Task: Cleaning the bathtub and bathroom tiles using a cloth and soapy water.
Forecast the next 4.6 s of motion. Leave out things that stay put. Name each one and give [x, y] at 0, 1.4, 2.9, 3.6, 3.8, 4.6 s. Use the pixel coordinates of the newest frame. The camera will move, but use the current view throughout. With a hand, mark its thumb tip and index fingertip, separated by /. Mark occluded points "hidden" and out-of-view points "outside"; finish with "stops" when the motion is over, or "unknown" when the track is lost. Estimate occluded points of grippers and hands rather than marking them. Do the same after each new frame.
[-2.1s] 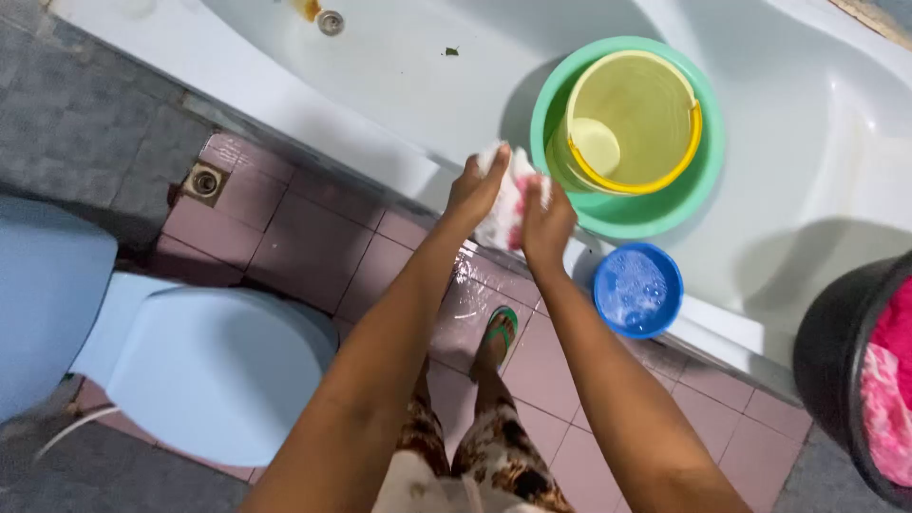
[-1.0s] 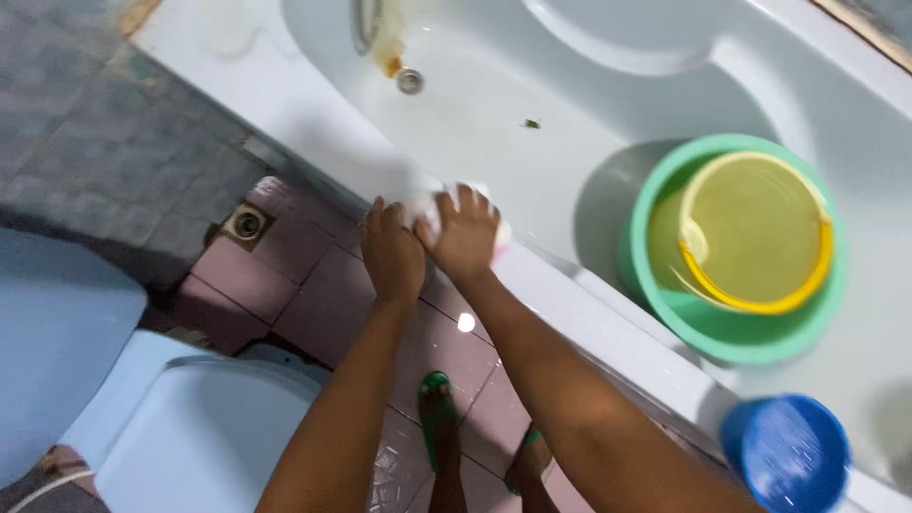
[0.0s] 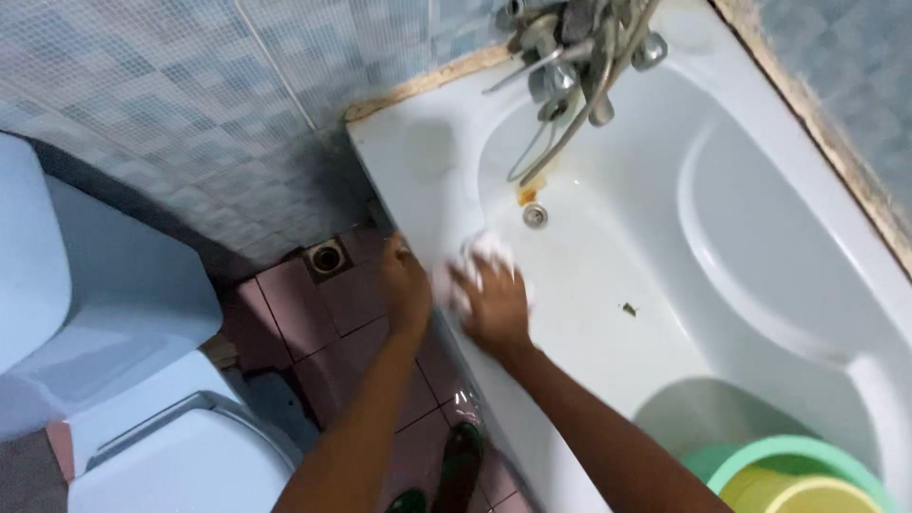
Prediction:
white and pink cloth: [484, 271] [443, 165] [500, 272] [518, 349] [526, 346] [494, 310]
left hand: [405, 250]/[402, 234] [438, 212]/[412, 189] [443, 222]/[409, 199] [502, 271]/[489, 261] stops
right hand: [447, 300]/[450, 264] [442, 180]/[445, 152] [499, 271]/[509, 275] [518, 363]/[517, 340] [522, 339]/[524, 326] [489, 317]/[500, 300]

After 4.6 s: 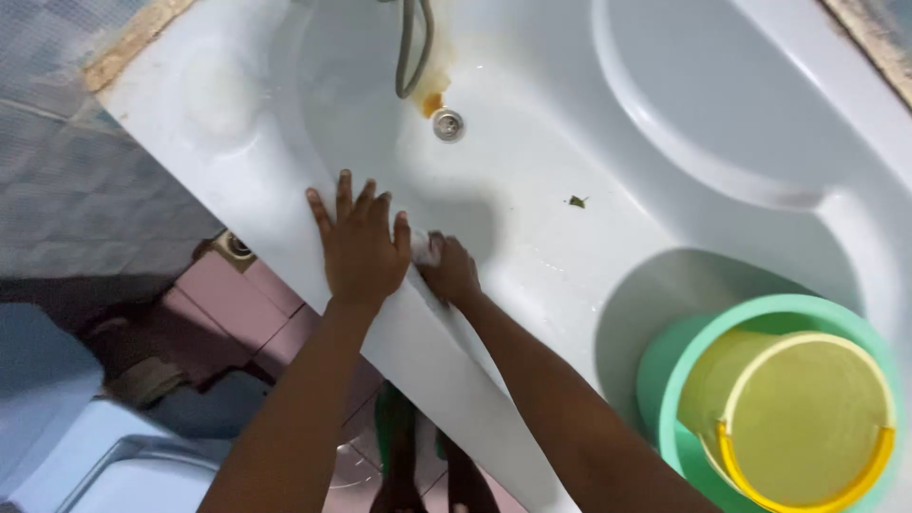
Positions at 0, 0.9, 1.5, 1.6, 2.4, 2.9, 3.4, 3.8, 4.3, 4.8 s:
white and pink cloth: [425, 251] [372, 146] [363, 188] [398, 231] [432, 327] [451, 374] [477, 393] [516, 445] [580, 506] outside
left hand: [400, 215]/[383, 198] [339, 113]/[349, 77] [338, 125]/[335, 102] [337, 139]/[334, 124] [450, 281]/[441, 276] [471, 320]/[467, 316] [485, 359]/[474, 359] [496, 397]/[486, 392] [564, 471]/[549, 460] outside
right hand: [419, 262]/[431, 237] [352, 161]/[368, 144] [370, 186]/[376, 174] [391, 219]/[401, 213] [422, 319]/[433, 293] [442, 391]/[455, 363] [471, 412]/[482, 390] [527, 457]/[532, 430] [548, 508]/[567, 494] outside

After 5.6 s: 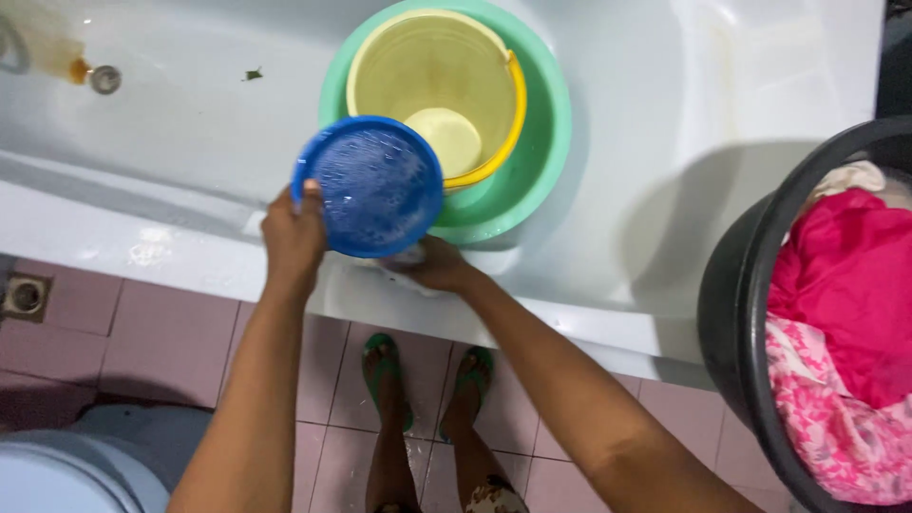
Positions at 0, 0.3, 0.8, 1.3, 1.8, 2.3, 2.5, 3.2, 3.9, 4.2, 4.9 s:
white and pink cloth: [408, 265] [513, 274] [517, 311] [506, 319] [553, 335] [682, 376] [598, 362] [618, 345] [597, 331] [535, 315] [555, 315]
small blue bowl: [369, 187] [387, 195] [392, 207] [408, 237] [507, 281] [584, 319] [565, 318] [516, 331] [445, 315] [443, 313] [443, 321]
left hand: [320, 176]/[331, 198] [328, 184]/[340, 199] [335, 195]/[352, 206] [355, 231]/[366, 245] [469, 277]/[465, 282] [549, 310]/[531, 305] [532, 318]/[518, 310] [474, 317]/[469, 315] [398, 298]/[397, 296] [395, 301]/[389, 287] [366, 287]/[360, 275]
right hand: [399, 265]/[404, 247] [511, 288]/[520, 277] [498, 348]/[512, 314] [489, 343]/[490, 315] [528, 369]/[506, 331] [661, 396]/[675, 368] [561, 372]/[562, 350] [580, 374]/[598, 335] [570, 349]/[597, 322] [515, 331]/[535, 302] [538, 328]/[559, 296]

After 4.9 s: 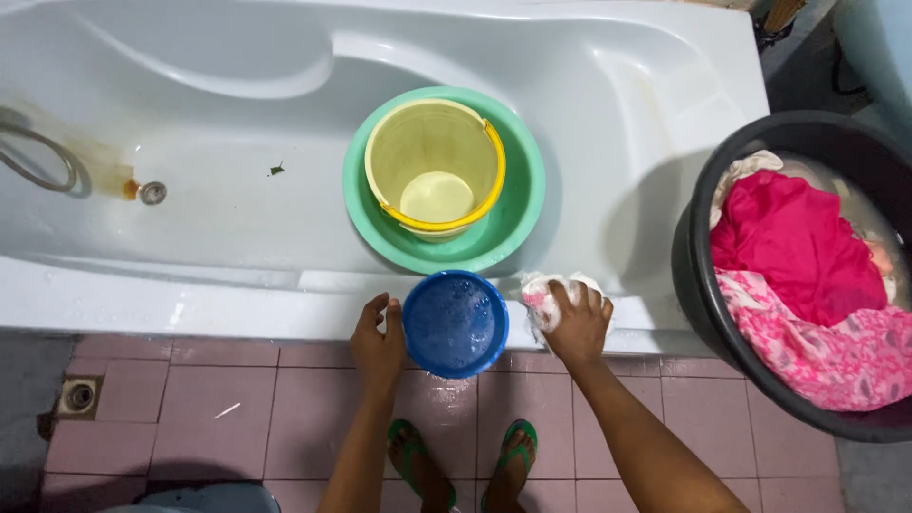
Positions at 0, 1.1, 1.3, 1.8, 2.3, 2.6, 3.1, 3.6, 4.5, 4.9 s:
white and pink cloth: [553, 299] [542, 236] [538, 244] [504, 257] [478, 222] [484, 216] [466, 229] [446, 298] hidden hidden
green plastic basin: [443, 180] [453, 177] [452, 184] [397, 190] [290, 186] [291, 175] [280, 162] stops
yellow bucket: [435, 165] [444, 164] [443, 172] [403, 169] [281, 168] [279, 163] [268, 140] stops
left hand: [394, 299]/[386, 295] [397, 231]/[377, 229] [396, 249]/[371, 250] [338, 241]/[321, 245] [254, 266]/[247, 277] [274, 242]/[251, 244] [409, 205]/[420, 207] [408, 253]/[404, 250] outside outside
right hand: [542, 314]/[552, 283] [544, 220]/[555, 218] [543, 237]/[550, 222] [509, 249]/[516, 236] [491, 220]/[492, 202] [499, 213]/[497, 197] [483, 226]/[483, 202] [460, 325]/[445, 267] outside outside

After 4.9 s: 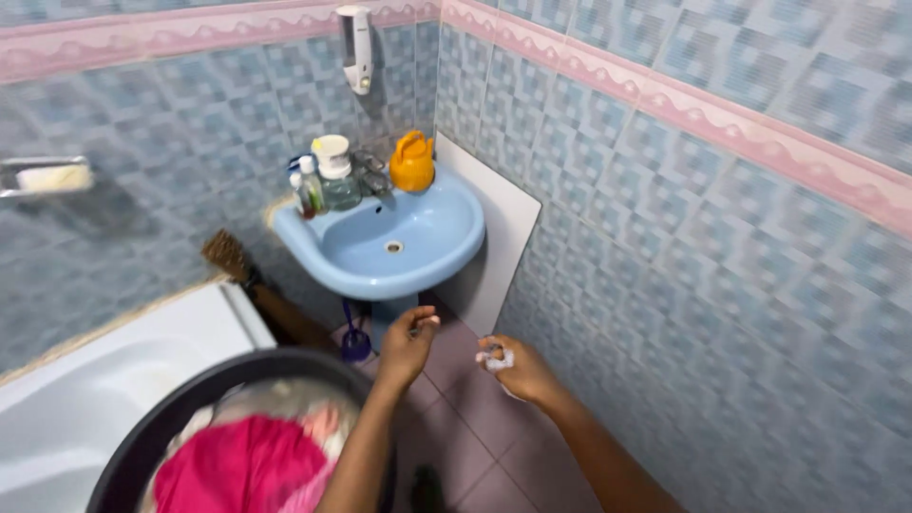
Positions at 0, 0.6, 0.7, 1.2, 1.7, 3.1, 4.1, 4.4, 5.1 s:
orange plastic kettle: [412, 164] [412, 164] [412, 164] [428, 179] [438, 203] [415, 268] stops
round orange lid: [413, 147] [413, 147] [413, 147] [423, 162] [430, 182] [384, 273] [284, 460] outside outside
left hand: [435, 320]/[431, 309] [428, 195]/[421, 195] [424, 184]/[416, 182] [432, 178]/[408, 155] [445, 185]/[417, 167] [370, 274]/[367, 275] [318, 458]/[311, 459] outside outside
right hand: [478, 355]/[485, 345] [448, 199]/[451, 199] [437, 182]/[440, 179] [431, 157]/[419, 141] [432, 180]/[425, 173] [412, 243]/[402, 231] [298, 421]/[291, 418] [301, 457]/[282, 446] [289, 465]/[265, 461]

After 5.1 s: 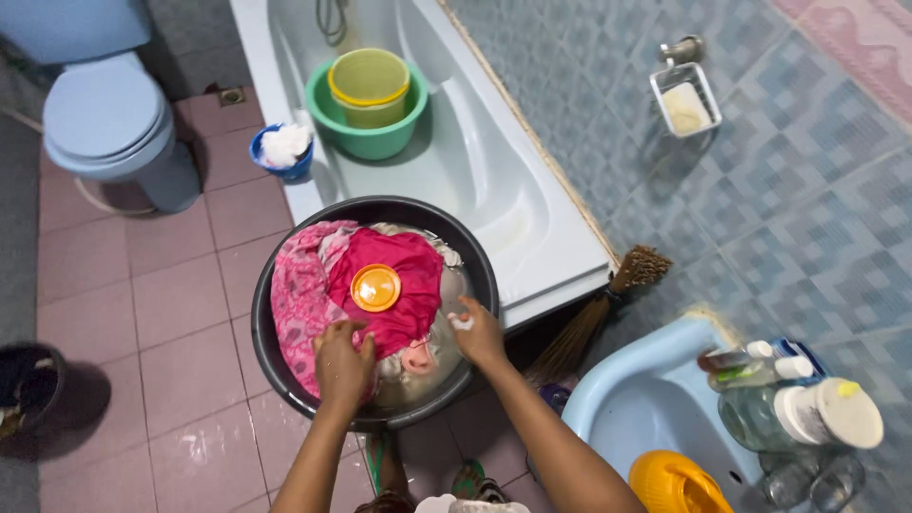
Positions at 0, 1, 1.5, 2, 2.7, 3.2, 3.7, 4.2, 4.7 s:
round orange lid: [375, 288] [375, 288] [375, 288] [375, 288] [407, 274] [509, 255] [549, 240] stops
black basin of laundry: [375, 312] [375, 312] [375, 312] [379, 318] [407, 302] [500, 287] [537, 275] stops
left hand: [369, 336]/[360, 325] [365, 272]/[354, 254] [334, 275]/[314, 262] [300, 271]/[251, 257] [321, 270]/[299, 270] [424, 247]/[404, 243] [466, 220]/[449, 213] [474, 216]/[456, 206] [476, 214]/[456, 199]
right hand: [454, 318]/[464, 298] [445, 283]/[460, 255] [473, 280]/[490, 247] [480, 281]/[491, 255] [512, 276]/[524, 254] [606, 272]/[619, 250] [642, 271]/[664, 248] [647, 270]/[661, 265] [674, 285]/[673, 306]

